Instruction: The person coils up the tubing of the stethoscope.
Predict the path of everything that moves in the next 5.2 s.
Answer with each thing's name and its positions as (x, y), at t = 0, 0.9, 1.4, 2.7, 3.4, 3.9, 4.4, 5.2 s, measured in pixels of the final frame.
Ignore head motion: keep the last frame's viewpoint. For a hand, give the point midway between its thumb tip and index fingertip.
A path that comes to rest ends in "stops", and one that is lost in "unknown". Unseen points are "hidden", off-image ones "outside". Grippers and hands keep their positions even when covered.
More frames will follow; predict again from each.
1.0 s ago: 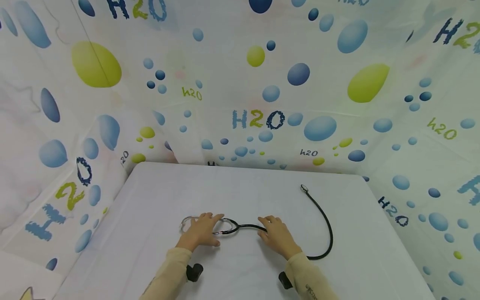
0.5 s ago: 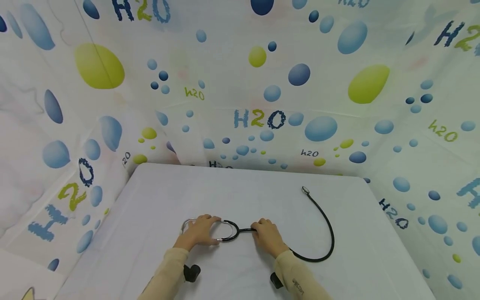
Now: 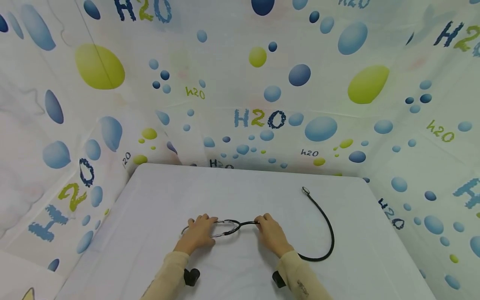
black stethoscope: (251, 223) (258, 211) (255, 209) (249, 217) (243, 221) (250, 231) stops
left hand: (211, 231) (222, 225) (222, 216) (218, 212) (223, 222) (230, 230) (231, 228) (239, 227)
right hand: (250, 223) (260, 211) (256, 216) (248, 234) (238, 215) (239, 210) (241, 210) (244, 209)

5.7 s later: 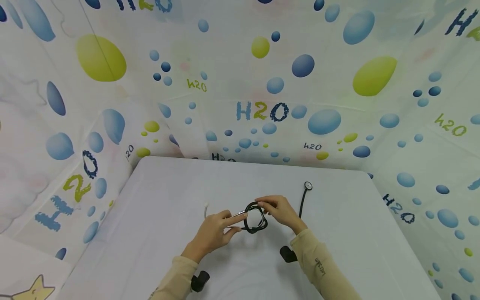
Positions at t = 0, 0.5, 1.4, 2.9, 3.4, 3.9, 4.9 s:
right hand: (252, 202) (250, 209) (251, 219) (239, 214) (246, 212) (246, 212) (254, 206)

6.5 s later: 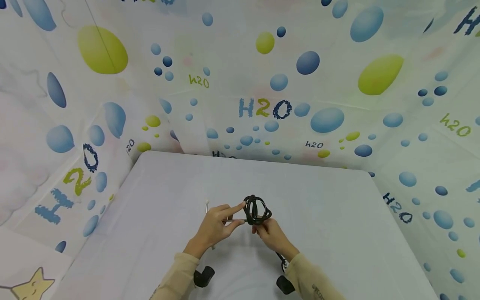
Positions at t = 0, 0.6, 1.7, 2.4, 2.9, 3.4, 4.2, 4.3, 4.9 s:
black stethoscope: (255, 211) (253, 213) (252, 212) (248, 209) (250, 215) (258, 221) (257, 226) (255, 222) (240, 206)
left hand: (239, 214) (237, 213) (236, 214) (230, 209) (235, 216) (242, 222) (240, 227) (239, 225) (224, 209)
right hand: (247, 227) (241, 232) (246, 241) (247, 240) (252, 215) (252, 206) (252, 211) (250, 213) (241, 229)

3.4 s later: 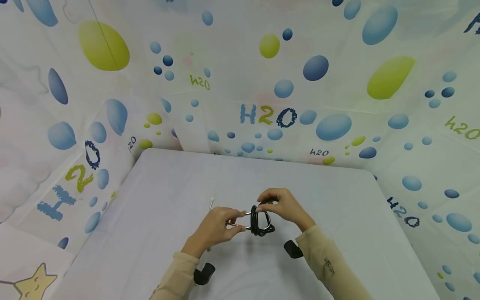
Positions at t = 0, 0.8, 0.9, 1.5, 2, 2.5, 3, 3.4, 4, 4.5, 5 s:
black stethoscope: (257, 222) (256, 227) (254, 223) (239, 206) (239, 208) (246, 216) (248, 217) (249, 218) stops
left hand: (240, 222) (239, 227) (237, 225) (223, 209) (223, 210) (229, 218) (232, 220) (233, 220) stops
right hand: (251, 206) (251, 212) (249, 213) (240, 230) (244, 227) (249, 215) (247, 212) (250, 210) (251, 214) stops

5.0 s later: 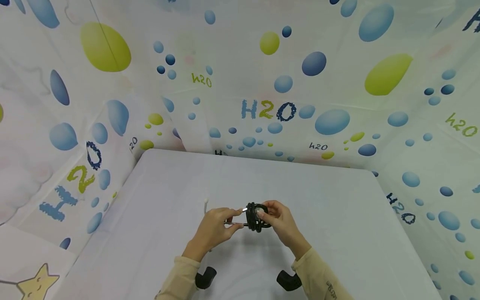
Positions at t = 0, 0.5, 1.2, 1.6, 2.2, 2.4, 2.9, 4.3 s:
black stethoscope: (253, 217) (254, 216) (254, 217) (255, 215) (255, 215) (256, 215) (257, 215) (260, 228)
left hand: (237, 219) (238, 219) (236, 218) (239, 218) (239, 217) (240, 217) (241, 218) (245, 228)
right hand: (253, 210) (252, 210) (252, 209) (254, 210) (256, 207) (256, 207) (256, 208) (261, 219)

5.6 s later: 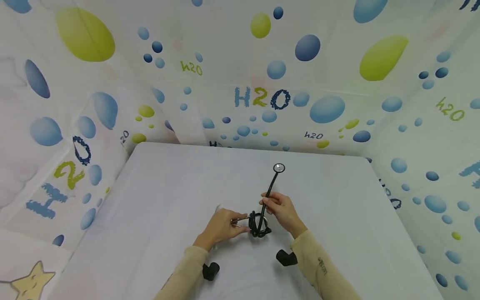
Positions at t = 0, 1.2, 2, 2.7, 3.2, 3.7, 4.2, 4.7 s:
black stethoscope: (257, 223) (256, 216) (245, 204) (244, 207) (247, 210) stops
left hand: (243, 223) (240, 217) (228, 206) (227, 210) (232, 214) stops
right hand: (256, 198) (250, 209) (244, 225) (240, 235) (245, 229) (248, 216) (252, 205) (252, 203)

